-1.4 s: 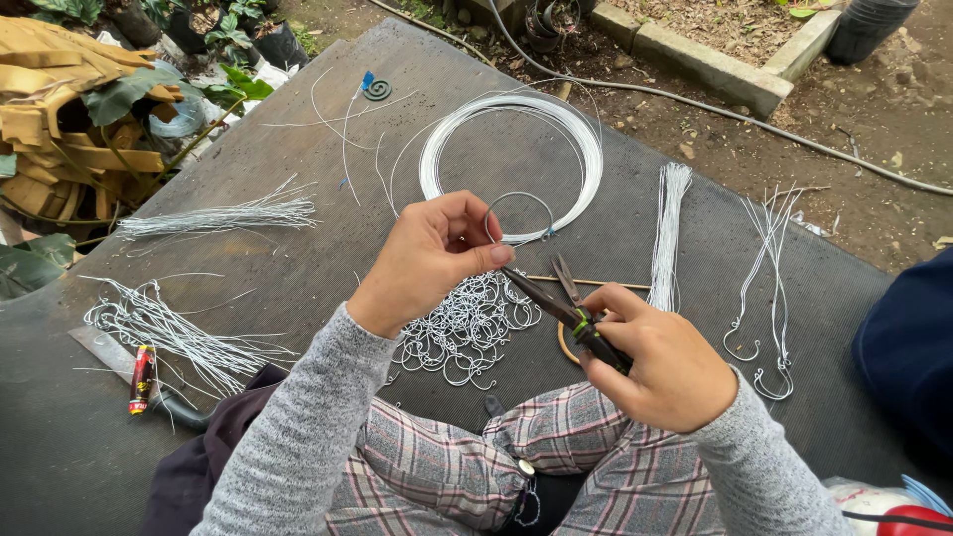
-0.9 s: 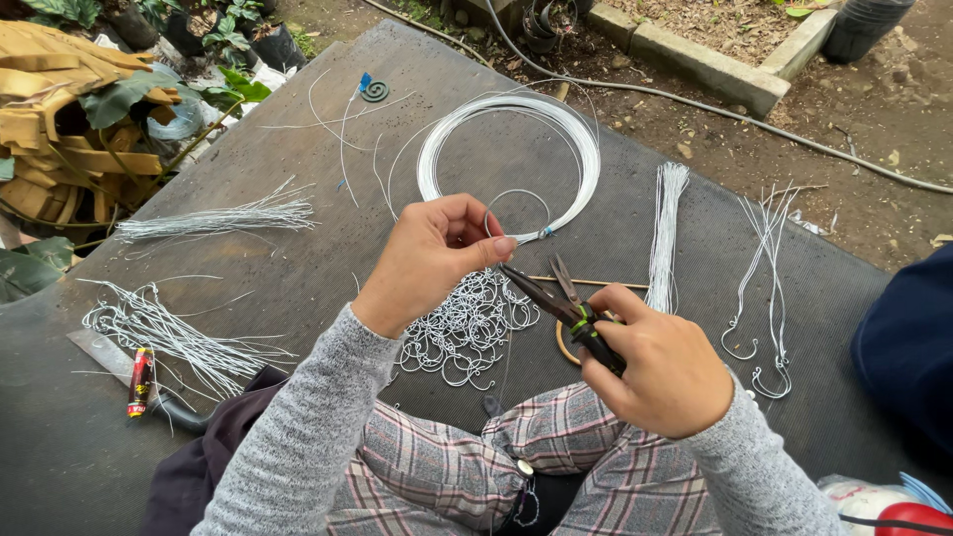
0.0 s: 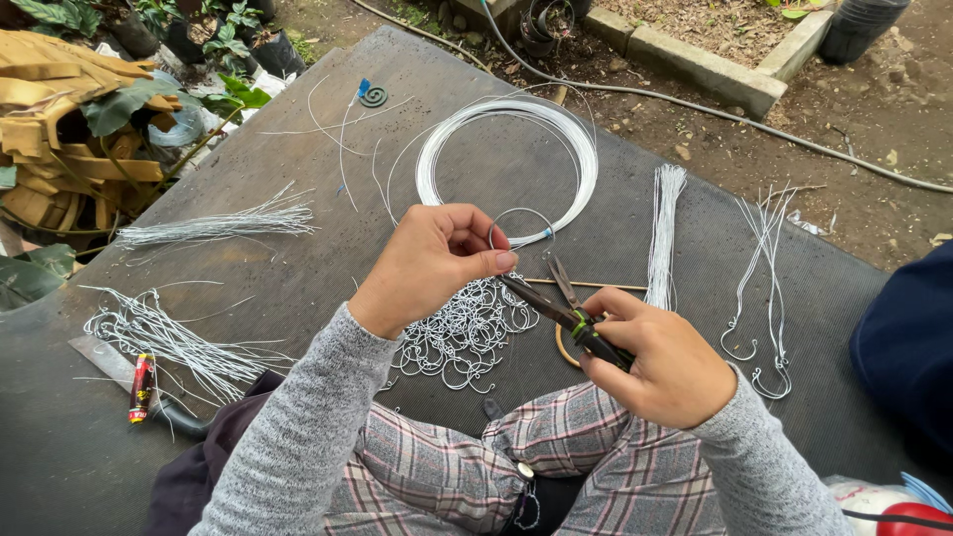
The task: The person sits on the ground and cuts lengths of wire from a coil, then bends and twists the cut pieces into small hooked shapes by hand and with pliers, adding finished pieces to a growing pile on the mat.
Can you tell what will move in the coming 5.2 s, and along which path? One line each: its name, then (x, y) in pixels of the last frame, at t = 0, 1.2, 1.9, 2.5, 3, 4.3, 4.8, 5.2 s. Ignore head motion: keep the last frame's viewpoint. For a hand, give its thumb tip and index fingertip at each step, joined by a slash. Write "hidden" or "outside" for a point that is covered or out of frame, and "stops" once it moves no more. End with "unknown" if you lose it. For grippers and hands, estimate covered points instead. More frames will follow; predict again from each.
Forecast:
pliers with black and green handles: (570, 320) (573, 322) (567, 325) (579, 347) (582, 355) (516, 393) stops
curved metal wire hook: (517, 222) (519, 225) (522, 230) (536, 255) (551, 268) (497, 166) (509, 200) (496, 195)
left hand: (511, 262)/(503, 253) (511, 264)/(505, 253) (509, 266)/(508, 255) (515, 288)/(520, 278) (530, 300)/(536, 288) (489, 205)/(483, 200) (500, 236)/(500, 230) (493, 234)/(488, 228)
right hand: (591, 365)/(586, 354) (591, 364)/(593, 360) (590, 368)/(591, 370) (622, 389)/(602, 388) (629, 394)/(626, 393) (562, 290)/(557, 289) (514, 276)/(507, 259) (527, 266)/(519, 257)

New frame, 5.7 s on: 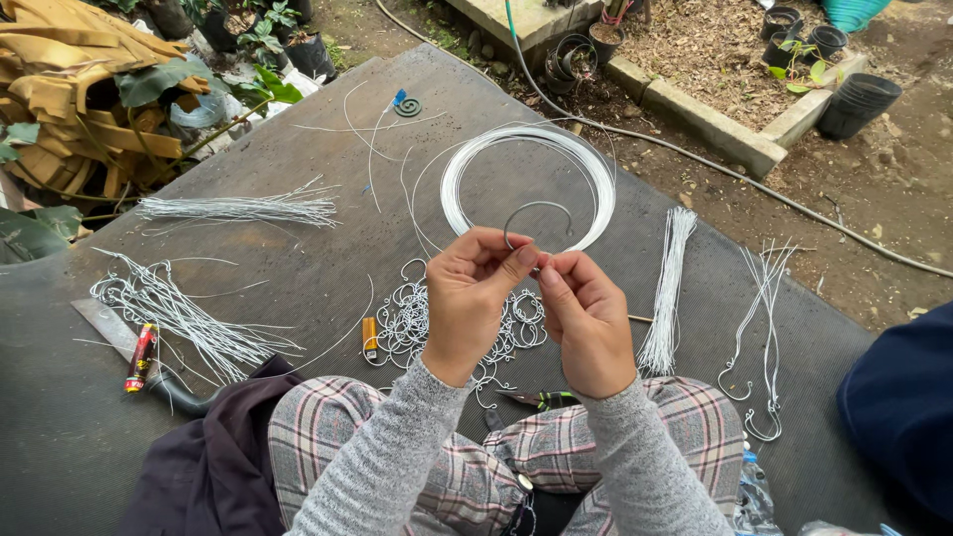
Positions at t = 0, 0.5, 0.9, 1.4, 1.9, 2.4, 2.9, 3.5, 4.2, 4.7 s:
curved metal wire hook: (535, 217) (550, 221) (539, 281) (541, 280) (520, 302) (510, 300) (532, 284) (538, 304) (536, 313) (530, 304)
left hand: (528, 252)/(526, 245) (537, 255)/(538, 247) (529, 240)/(528, 252) (541, 266)/(547, 251) (531, 249)/(519, 228) (530, 215)/(519, 239) (521, 219)/(537, 220) (504, 211)/(502, 255) (543, 237)/(518, 281) (547, 244)/(528, 275)
right hand: (551, 272)/(540, 272) (563, 278)/(559, 286) (547, 295)/(545, 296) (529, 307)/(532, 313) (525, 316)/(524, 318) (522, 324)/(519, 330) (539, 309)/(542, 305) (538, 316)/(544, 314) (533, 336)/(539, 332) (530, 328)/(545, 308)

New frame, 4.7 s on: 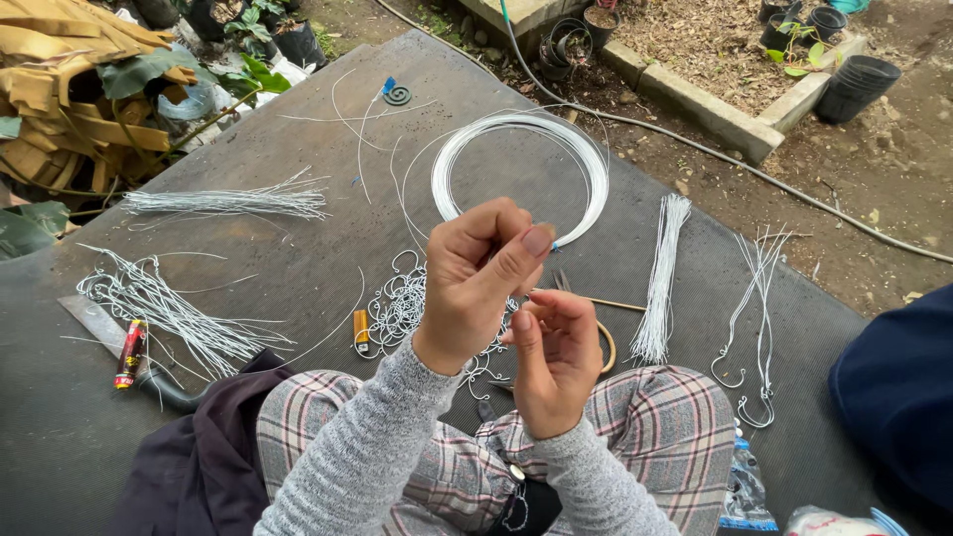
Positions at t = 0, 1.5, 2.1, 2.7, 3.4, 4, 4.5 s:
curved metal wire hook: (520, 295) (523, 272) (529, 247) (533, 224) (546, 226) (558, 210) (542, 218)
left hand: (534, 233)/(515, 265) (520, 237)/(536, 248) (530, 228)/(535, 233) (518, 200)/(520, 225) (529, 198)/(530, 224) (532, 228)/(545, 215) (534, 262)/(542, 253)
right hand: (521, 318)/(536, 298) (528, 294)/(536, 291) (533, 283)/(542, 272) (536, 292)/(527, 285) (544, 287)/(535, 283) (560, 274)/(546, 267) (545, 274)/(541, 266)

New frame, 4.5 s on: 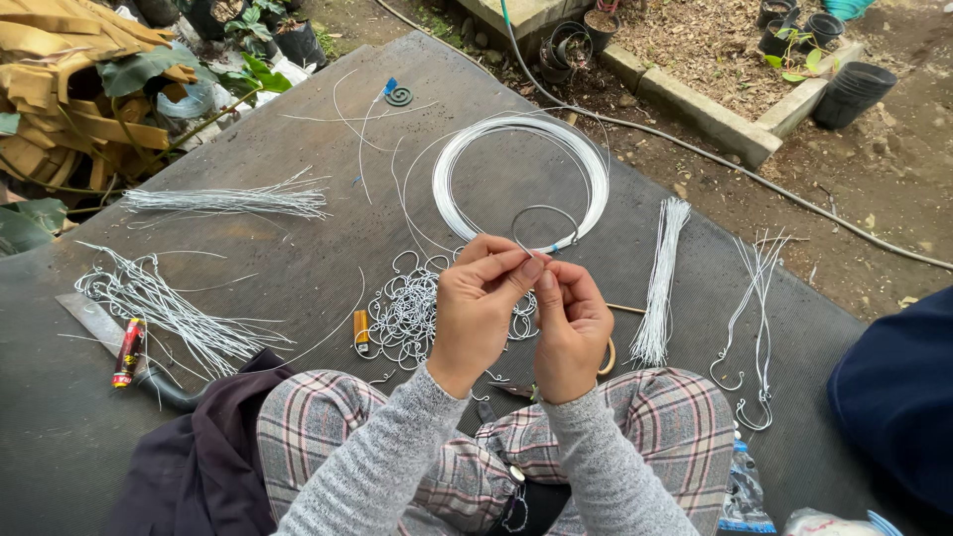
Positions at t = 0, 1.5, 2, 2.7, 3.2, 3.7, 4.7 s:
curved metal wire hook: (543, 220) (456, 203) (336, 252) (347, 255) (352, 256) (361, 245) (504, 253)
long thin wire strand: (433, 144) (433, 144) (433, 144) (433, 144) (429, 146) (567, 134) (545, 260)
left hand: (535, 264)/(543, 254) (443, 238)/(456, 243) (339, 264)/(349, 264) (348, 271)/(359, 270) (355, 276)/(365, 275) (362, 263)/(372, 265) (483, 280)/(498, 280)
right hand: (546, 276)/(541, 268) (494, 320)/(503, 305) (529, 408)/(525, 373) (485, 276)/(483, 261) (455, 289)/(458, 281) (630, 201)/(635, 204) (779, 459)/(744, 420)

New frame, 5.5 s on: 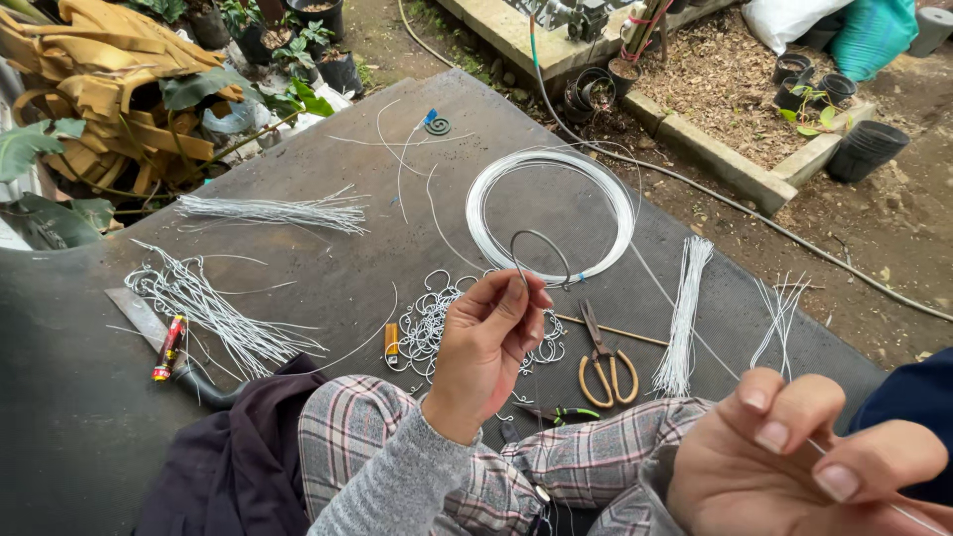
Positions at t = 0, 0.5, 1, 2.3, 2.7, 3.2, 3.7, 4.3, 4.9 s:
curved metal wire hook: (538, 249) (561, 238) (570, 248) (537, 235) (542, 226) (537, 221) (539, 219) (568, 231) (563, 230)
long thin wire strand: (648, 268) (546, 177) (551, 202) (551, 192) stops
left hand: (511, 285)/(534, 284) (527, 276)/(542, 269) (540, 273)/(554, 274) (534, 260)/(539, 258) (523, 253)/(518, 237) (540, 270)/(539, 238) (546, 266)/(538, 224) (557, 277)/(564, 232) (555, 283)/(562, 218)
right hand: (867, 506)/(870, 465) (560, 328)/(574, 310) (550, 324)/(552, 322) (543, 320)/(552, 319) (542, 319)/(551, 319) (553, 310)/(564, 309) (553, 310)/(567, 306) (569, 304)/(564, 293) (571, 301)/(573, 290)

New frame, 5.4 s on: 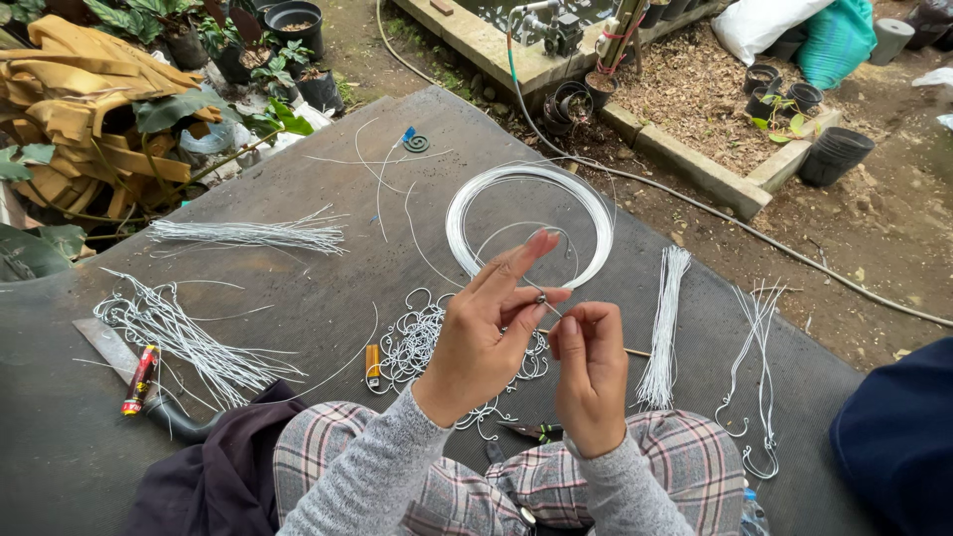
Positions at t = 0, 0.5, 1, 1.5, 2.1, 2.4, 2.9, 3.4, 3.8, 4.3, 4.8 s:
curved metal wire hook: (543, 246) (548, 248) (554, 257) (543, 251) (548, 262) (541, 257) (542, 259) (546, 253) (547, 257) (495, 251) (393, 200)
long thin wire strand: (529, 223) (523, 206) (521, 218) (522, 217) (523, 220) (520, 217) (521, 221) (521, 219) (525, 216) (524, 215) (535, 244)
left hand: (536, 307)/(545, 232) (541, 311)/(546, 235) (542, 319)/(555, 243) (535, 314)/(539, 239) (536, 321)/(549, 254) (533, 316)/(540, 249) (525, 315)/(539, 253) (528, 321)/(547, 256) (539, 318)/(534, 286) (493, 296)/(501, 290) (411, 244)/(425, 250)
right hand: (569, 322)/(568, 319) (560, 332)/(562, 324) (557, 343)/(571, 327) (553, 353)/(550, 341) (560, 334)/(579, 327) (553, 331)/(550, 321) (546, 325)/(537, 322) (551, 316)/(545, 314) (546, 315)/(546, 313) (508, 322)/(506, 311) (516, 340)/(513, 332)

